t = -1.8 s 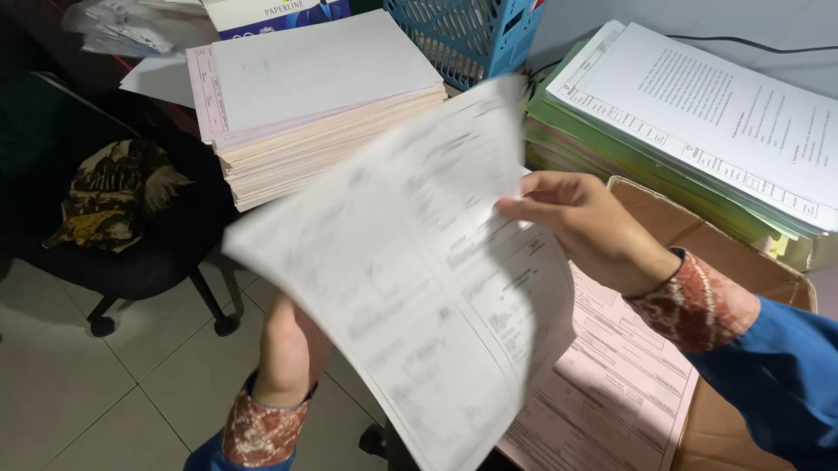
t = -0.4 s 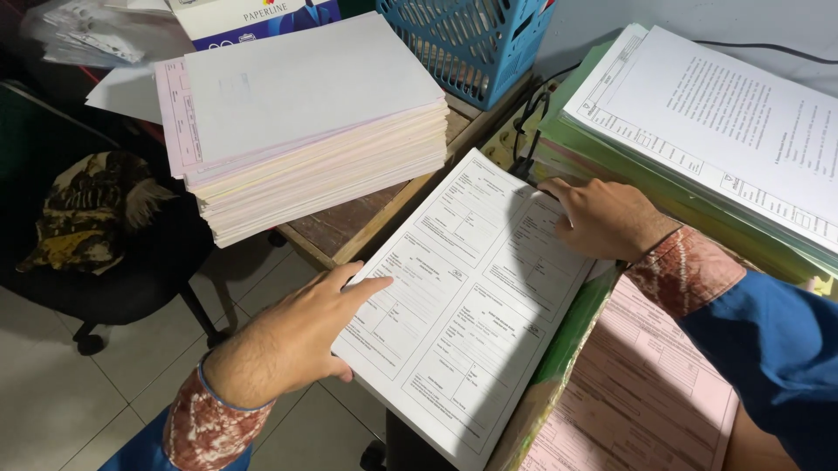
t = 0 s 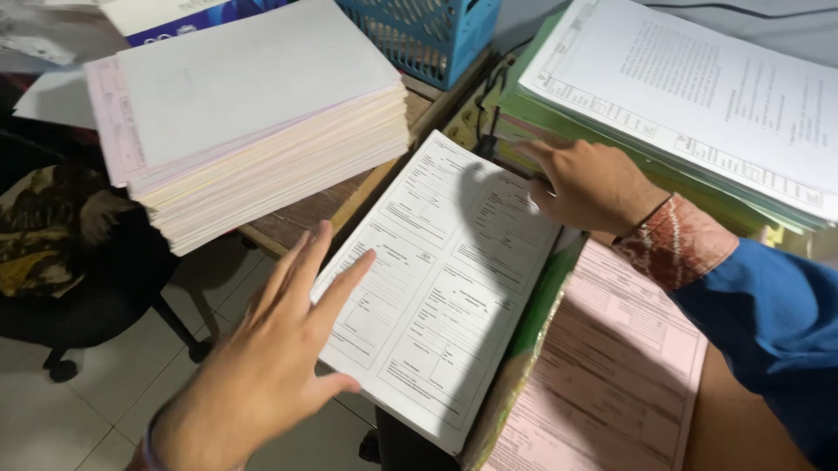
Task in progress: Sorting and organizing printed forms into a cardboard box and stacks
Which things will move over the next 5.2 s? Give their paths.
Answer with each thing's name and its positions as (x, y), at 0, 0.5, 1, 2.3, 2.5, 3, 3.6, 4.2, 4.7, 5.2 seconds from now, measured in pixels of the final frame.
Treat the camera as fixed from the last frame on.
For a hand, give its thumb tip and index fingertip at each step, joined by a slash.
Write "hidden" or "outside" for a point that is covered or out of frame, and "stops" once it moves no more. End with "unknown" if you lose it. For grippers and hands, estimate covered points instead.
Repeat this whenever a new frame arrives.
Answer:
pink printed form: (602, 366) (602, 366) (610, 392) outside outside outside outside (769, 455) stops
yellow form with flower logo: hidden hidden hidden (667, 457) (667, 457) (667, 457) (667, 457) (658, 440) outside outside
left hand: (362, 399)/(372, 259) outside outside outside outside outside outside outside outside outside
right hand: (538, 180)/(513, 136) (754, 444)/(729, 388) outside outside outside outside outside outside outside outside

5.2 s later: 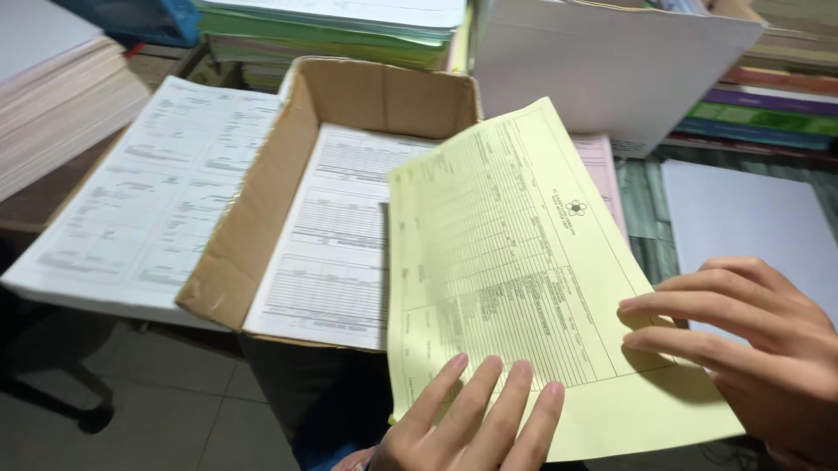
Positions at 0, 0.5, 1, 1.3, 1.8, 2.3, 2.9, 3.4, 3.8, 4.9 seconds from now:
yellow form with flower logo: (524, 281) (628, 271) (581, 273) (584, 272) (589, 273) (597, 270) (604, 268) (610, 269) (611, 271) (765, 285)
stack of blank white paper: (753, 229) (753, 229) (798, 280) (795, 279) (793, 281) (785, 277) (793, 281) (786, 281) (776, 285) outside
left hand: (553, 433)/(555, 391) (686, 377)/(688, 357) (605, 439)/(600, 364) (596, 437)/(607, 363) (598, 431)/(612, 362) (624, 393)/(616, 359) (624, 409)/(623, 359) (631, 411)/(631, 359) (629, 405)/(631, 363) outside
right hand: (665, 350)/(632, 338) outside (823, 349)/outside (820, 350)/outside (822, 350)/outside (821, 351)/outside (825, 351)/outside outside outside outside

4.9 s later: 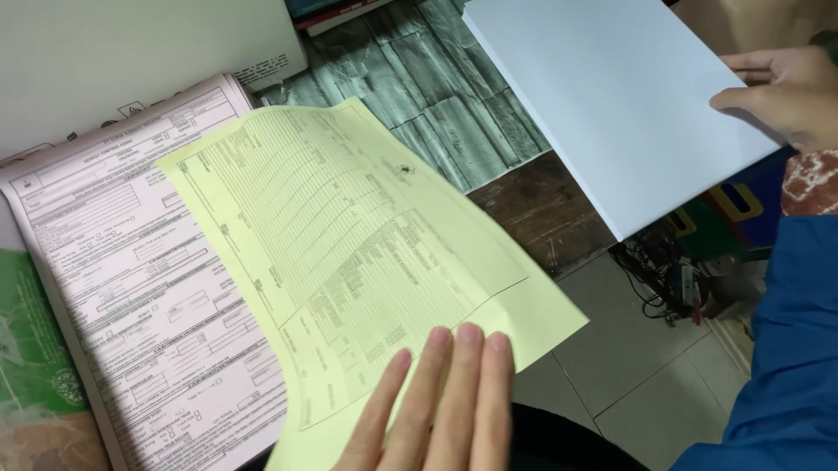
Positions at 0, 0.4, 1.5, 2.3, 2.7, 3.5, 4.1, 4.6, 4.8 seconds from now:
yellow form with flower logo: (367, 268) (448, 212) (389, 207) stops
stack of blank white paper: (622, 92) (613, 89) (427, 98) stops
left hand: (527, 404)/(506, 338) (566, 325)/(566, 302) outside outside outside unknown
right hand: (712, 101)/(717, 62) (687, 83)/(707, 35) (441, 238)/(415, 202) outside outside outside outside outside outside

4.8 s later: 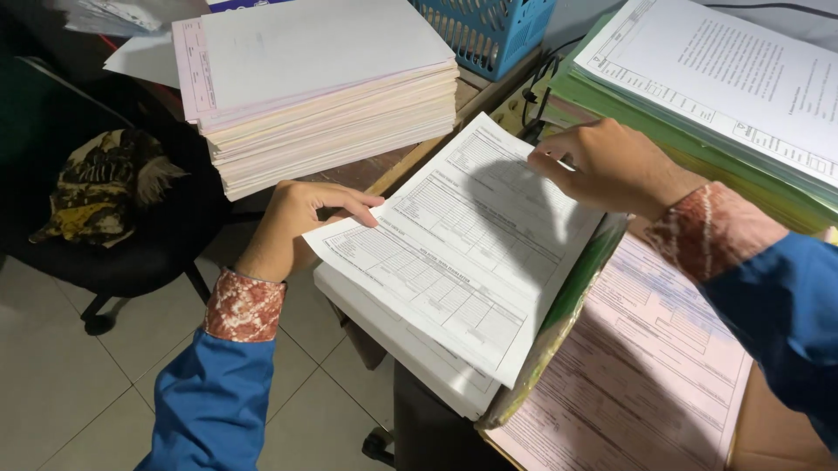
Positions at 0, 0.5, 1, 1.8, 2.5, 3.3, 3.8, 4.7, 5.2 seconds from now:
pink form with blue smudge: (635, 366) (635, 366) (635, 366) (635, 366) (674, 385) outside outside outside outside
left hand: (356, 217)/(375, 226) (358, 353)/(389, 254) (350, 312)/(369, 266) outside outside outside outside outside unknown
right hand: (532, 172)/(533, 166) (543, 179)/(539, 144) (552, 180)/(552, 160) (755, 400)/(743, 362) outside outside outside outside outside

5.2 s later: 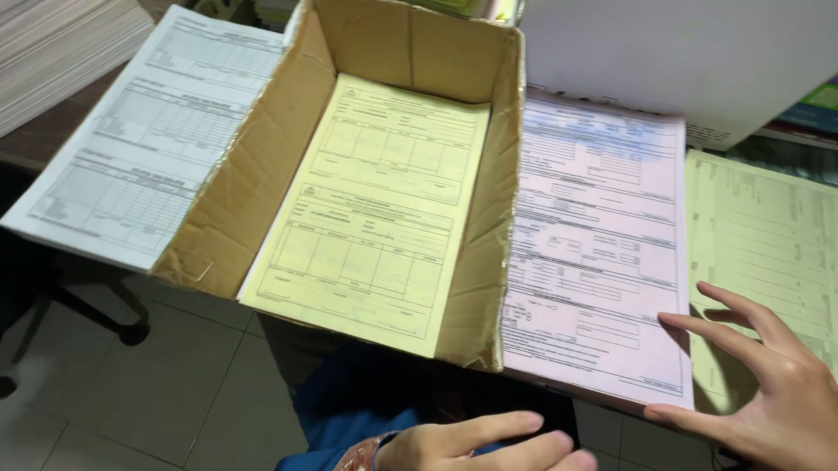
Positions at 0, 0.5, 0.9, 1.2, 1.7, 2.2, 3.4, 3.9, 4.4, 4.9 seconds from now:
pink form with blue smudge: (596, 249) (554, 221) stops
yellow two-table form: (377, 209) (400, 219) (397, 195) (454, 257) (729, 290) (785, 318) (765, 297) (742, 278) (742, 278) hidden
white form with bold tables: hidden hidden (353, 198) (353, 198) (353, 198) (353, 198) (353, 198) (353, 198) (380, 212) (402, 251)
right hand: (651, 414)/(667, 317) (622, 356)/(619, 310) (445, 331)/(436, 297) (400, 321)/(390, 317) outside outside outside unknown

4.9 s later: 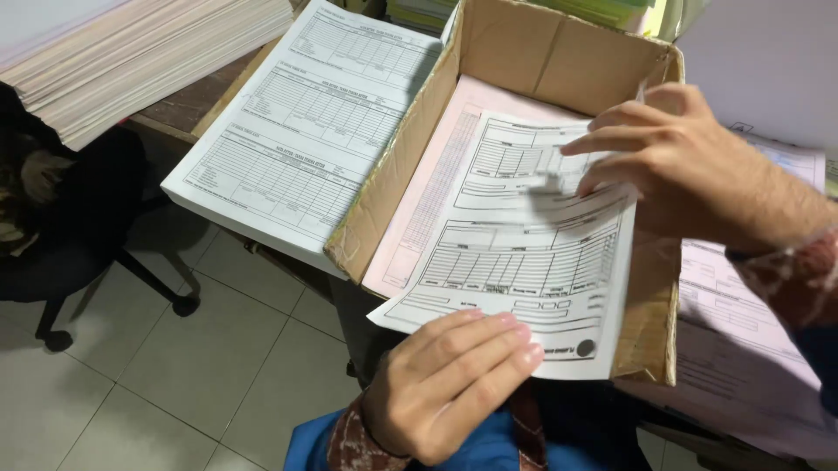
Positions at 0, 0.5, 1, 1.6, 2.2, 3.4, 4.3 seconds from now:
white form with bold tables: (524, 249) (596, 236) (502, 161) (372, 137) (348, 144) (335, 143) (320, 125)
pink form with dense grid: (439, 183) (439, 183) (439, 183) (439, 183) (439, 183) (439, 183) (492, 189)
left hand: (522, 362)/(532, 348) (405, 257)/(399, 254) outside (212, 161)/(214, 124) (196, 98)/(216, 92) (231, 221)/(217, 131) (479, 300)/(497, 287)

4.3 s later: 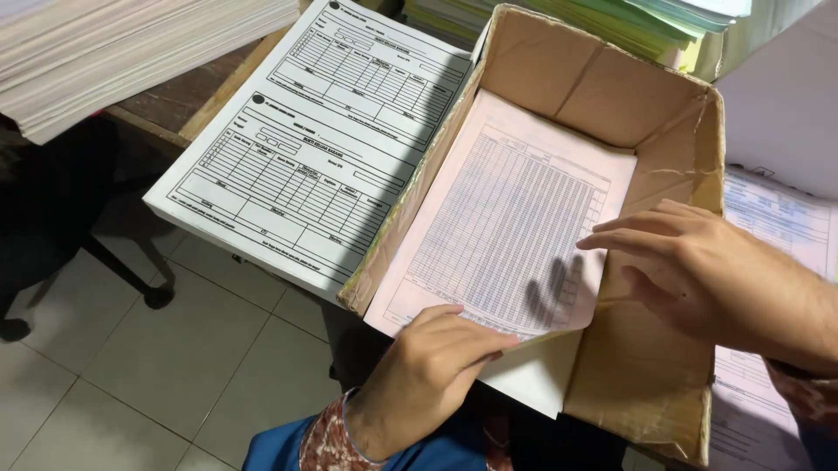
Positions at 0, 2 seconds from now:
pink form with dense grid: (511, 229) outside
left hand: (491, 350)/(514, 341) outside

